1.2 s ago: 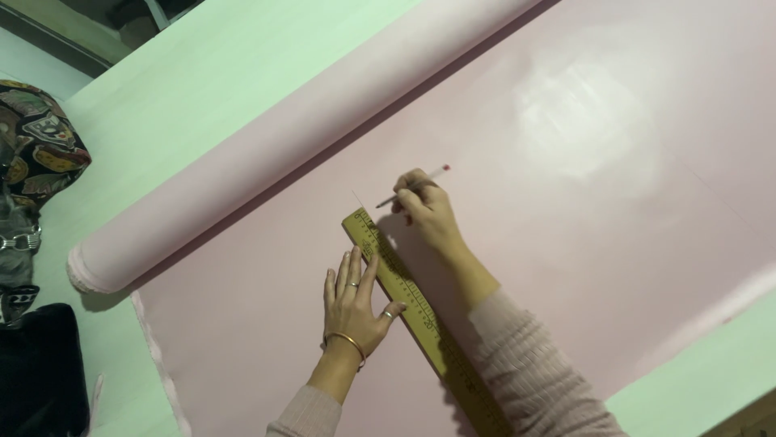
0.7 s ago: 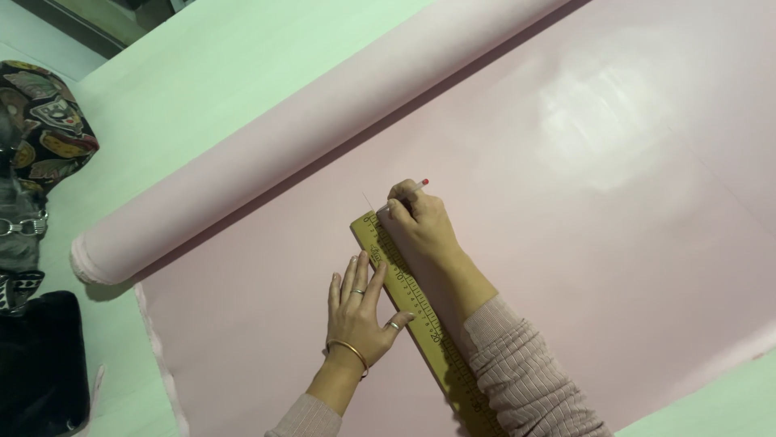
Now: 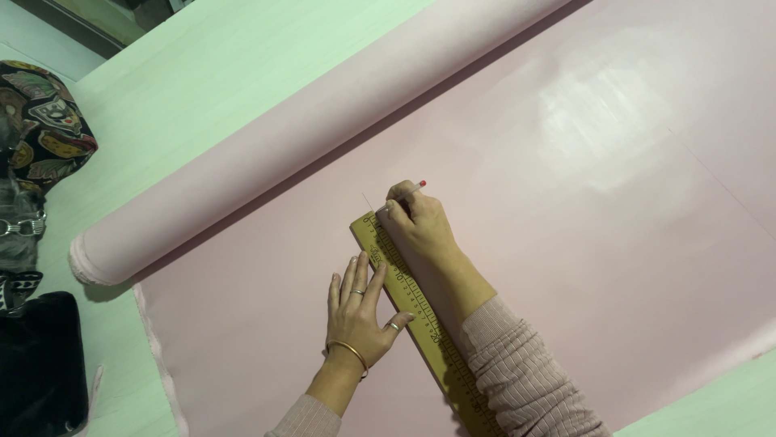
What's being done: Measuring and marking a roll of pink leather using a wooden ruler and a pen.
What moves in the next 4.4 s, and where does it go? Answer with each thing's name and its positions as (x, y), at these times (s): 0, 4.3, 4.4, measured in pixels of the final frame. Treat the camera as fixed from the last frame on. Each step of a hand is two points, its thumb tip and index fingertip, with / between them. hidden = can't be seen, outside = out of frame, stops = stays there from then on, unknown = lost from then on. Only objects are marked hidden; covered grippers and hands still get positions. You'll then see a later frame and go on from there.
wooden ruler: (432, 337) outside outside
pen with red end: (401, 198) outside outside
left hand: (413, 314)/(380, 263) (260, 416)/(245, 386) (260, 415)/(241, 382)
right hand: (390, 202)/(391, 199) outside outside

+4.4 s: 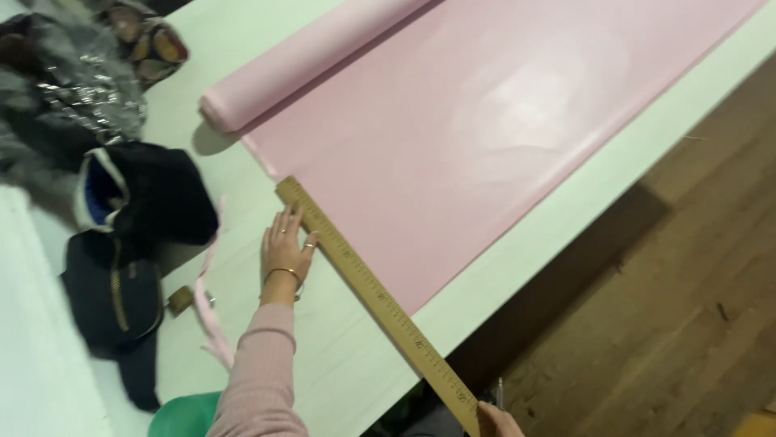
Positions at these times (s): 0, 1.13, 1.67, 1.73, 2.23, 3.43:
wooden ruler: (384, 310) (379, 297) (377, 302) (376, 303) (374, 301) (360, 268)
pen with red end: (500, 398) (504, 391) (502, 400) (502, 401) (502, 398) (348, 182)
left hand: (318, 233)/(300, 206) (327, 244)/(297, 211) (326, 248)/(294, 213) (327, 247)/(295, 214) (325, 249)/(289, 214) (338, 246)/(304, 212)
right hand: (483, 412)/(477, 399) (482, 422)/(486, 377) (481, 432)/(486, 386) (481, 434)/(486, 387) (485, 432)/(485, 386) (327, 189)/(324, 176)

